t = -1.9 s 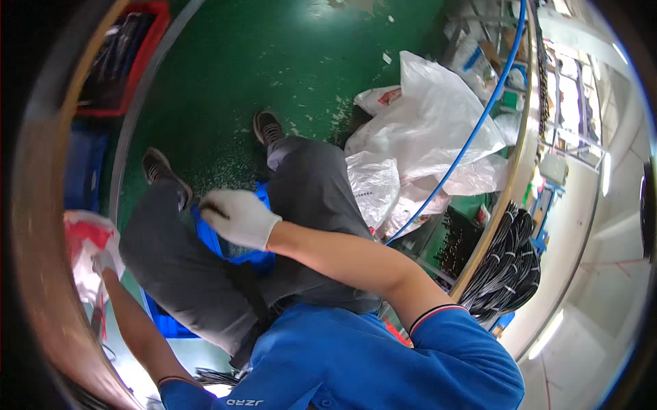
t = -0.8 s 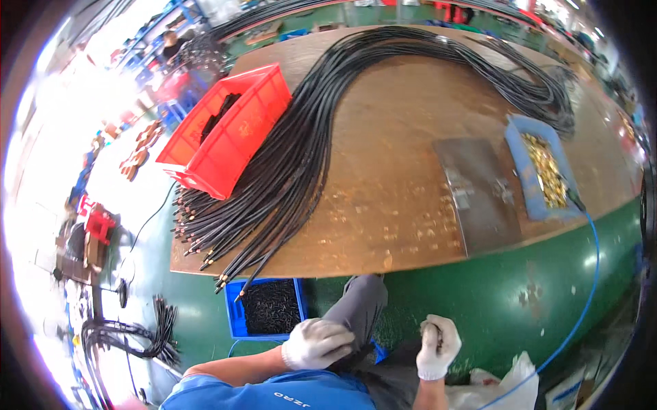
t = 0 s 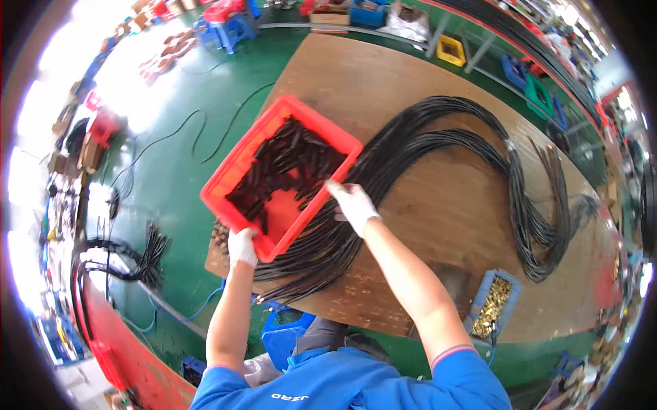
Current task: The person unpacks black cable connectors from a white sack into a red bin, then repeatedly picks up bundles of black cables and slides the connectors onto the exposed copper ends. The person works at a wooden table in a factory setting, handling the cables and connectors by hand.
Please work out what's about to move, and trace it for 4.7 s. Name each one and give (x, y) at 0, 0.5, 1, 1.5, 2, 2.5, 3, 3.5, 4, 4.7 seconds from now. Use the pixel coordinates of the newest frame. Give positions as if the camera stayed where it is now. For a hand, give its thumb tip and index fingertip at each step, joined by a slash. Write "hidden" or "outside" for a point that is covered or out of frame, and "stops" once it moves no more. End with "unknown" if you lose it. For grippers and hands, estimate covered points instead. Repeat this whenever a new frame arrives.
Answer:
red plastic bin: (280, 176) (294, 160) (305, 138) (305, 138) (305, 138) (305, 138) (305, 138) (305, 138) (305, 138) (310, 139)
bundle of black cables: (421, 146) (421, 146) (446, 134) (463, 137) (452, 153) (430, 183) (420, 193) (386, 215) (378, 216) (486, 135)
large white woven sack with red print: (407, 397) (407, 397) (407, 397) (407, 397) (407, 397) (407, 397) (407, 397) (407, 397) (407, 397) (397, 407)
left hand: (253, 231)/(248, 221) (260, 201)/(262, 202) (413, 163)/(406, 134) (420, 153)/(414, 122) (396, 232)/(380, 196) (423, 219)/(408, 196) (343, 292)/(331, 281) (354, 283)/(350, 277) (359, 276)/(355, 268) (318, 167)/(301, 148)
right hand: (329, 184)/(332, 190) (352, 171)/(351, 174) (402, 297)/(401, 295) (403, 325)/(401, 323) (387, 324)/(386, 321) (401, 290)/(403, 289) (387, 226)/(420, 224) (384, 187)/(413, 178) (392, 188)/(404, 190) (413, 363)/(415, 359)

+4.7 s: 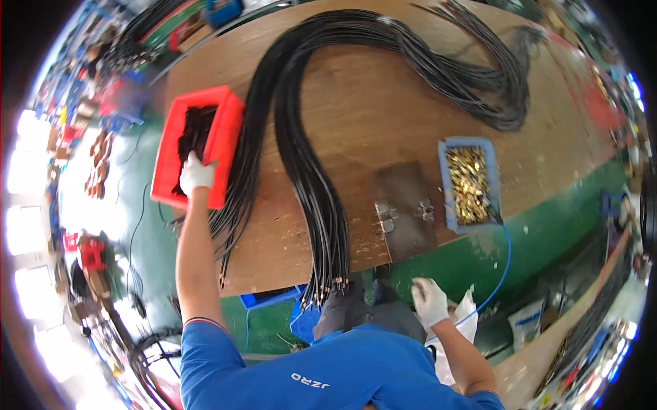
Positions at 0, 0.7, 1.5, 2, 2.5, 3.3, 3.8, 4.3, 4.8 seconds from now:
red plastic bin: (197, 147) (263, 128) (293, 161) stops
large white woven sack with red print: (445, 332) (445, 346) (458, 338) (464, 350) (466, 355) (449, 361) (455, 366) (467, 363) (468, 339)
left hand: (216, 162)/(195, 158) (243, 173)/(235, 165) (449, 277)/(463, 269) (451, 330)/(459, 326) (449, 351)/(460, 353) (417, 370)/(417, 361) (425, 378)/(425, 370) (437, 355)/(437, 352) (446, 341)/(446, 338)
right hand: (415, 287)/(415, 282) (408, 363)/(406, 362) (448, 350)/(445, 349) (457, 339)/(459, 341) (449, 368)/(447, 364) (444, 382)/(439, 378) (448, 389)/(443, 384) (439, 369)/(456, 361) (440, 329)/(437, 325)

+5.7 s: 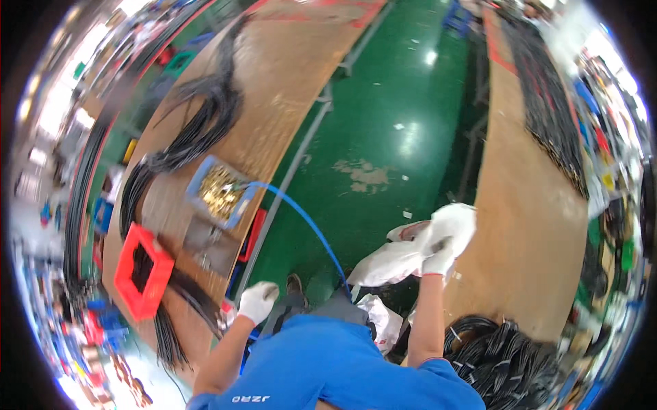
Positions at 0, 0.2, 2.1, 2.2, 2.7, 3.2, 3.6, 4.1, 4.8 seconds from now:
large white woven sack with red print: (406, 256) (405, 247) (74, 263) (77, 269) (106, 317) (117, 342) (108, 342) (103, 337) (102, 334)
left hand: (277, 291)/(277, 288) (271, 293)/(271, 289) (72, 353)/(71, 342) (72, 370)/(71, 360) unknown
right hand: (451, 238)/(448, 230) (486, 210)/(484, 208) unknown

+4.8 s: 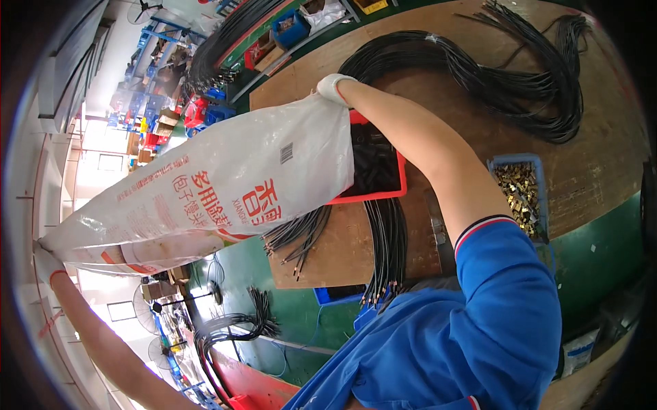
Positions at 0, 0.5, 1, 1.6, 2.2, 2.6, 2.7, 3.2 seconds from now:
large white woven sack with red print: (216, 190) (217, 178) (216, 188) (186, 222) (204, 245) (238, 282) (235, 291) (219, 246)
left hand: (35, 239)/(47, 233) (26, 221)/(33, 219) (30, 233)/(38, 234) unknown
right hand: (334, 103)/(329, 101) (337, 84)/(336, 83) (329, 109)/(323, 106) (278, 111)/(279, 113) (255, 121)/(256, 122) (226, 176)/(231, 181) (227, 178)/(231, 183) (270, 98)/(270, 107)

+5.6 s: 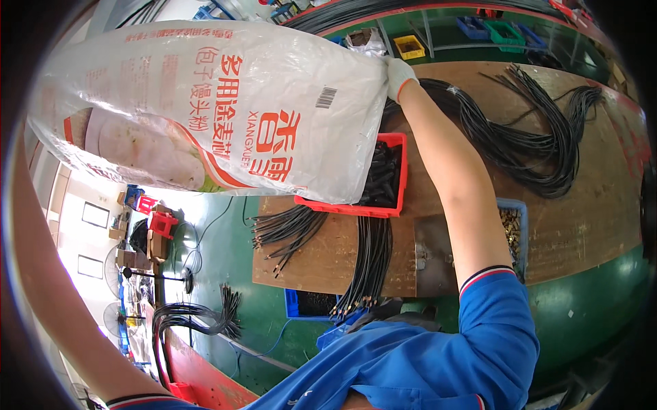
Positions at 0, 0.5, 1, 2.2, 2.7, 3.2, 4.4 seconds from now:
large white woven sack with red print: (210, 113) (215, 114) (208, 142) (225, 203) (324, 90) (505, 98) (530, 402)
right hand: (383, 60)/(375, 65) (375, 43)/(369, 47) (353, 40)/(342, 46) (341, 24)/(333, 32) unknown

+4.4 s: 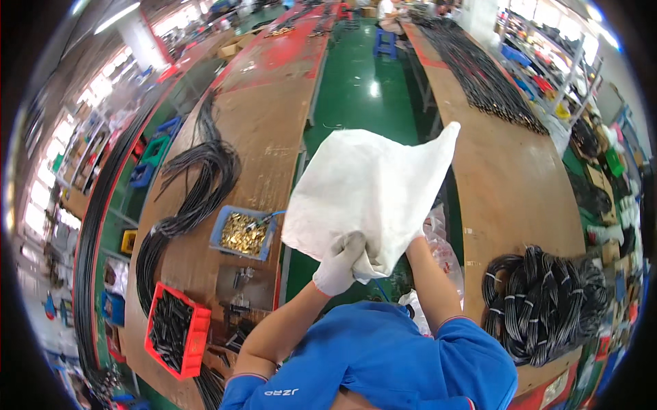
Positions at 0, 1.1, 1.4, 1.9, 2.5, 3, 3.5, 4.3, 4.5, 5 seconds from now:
large white woven sack with red print: (364, 195) (459, 243) (443, 246) (411, 244) (387, 237) (398, 268) (379, 246) (376, 224) (375, 229) (353, 226)
filled white sack with red print: (443, 256) (443, 256) (443, 256) (443, 256) (443, 256) (443, 256) (443, 256) (443, 256) (443, 256) (429, 256)
left hand: (362, 235)/(370, 255) (393, 177)/(395, 173) (388, 159)/(387, 138) (416, 197)/(418, 171) (378, 282)/(398, 231) (396, 267)/(401, 261) (377, 221)/(384, 220) (358, 230)/(373, 234) (359, 237)/(378, 248) (341, 228)/(344, 227)
right hand: (432, 220)/(405, 210) (507, 259)/(495, 252) (507, 275)/(502, 271) (421, 238)/(453, 165) (430, 225)/(417, 222) (433, 267)/(435, 269) (368, 252)/(414, 231) (386, 247)/(388, 237) (386, 241)/(381, 236) (439, 299)/(431, 301)

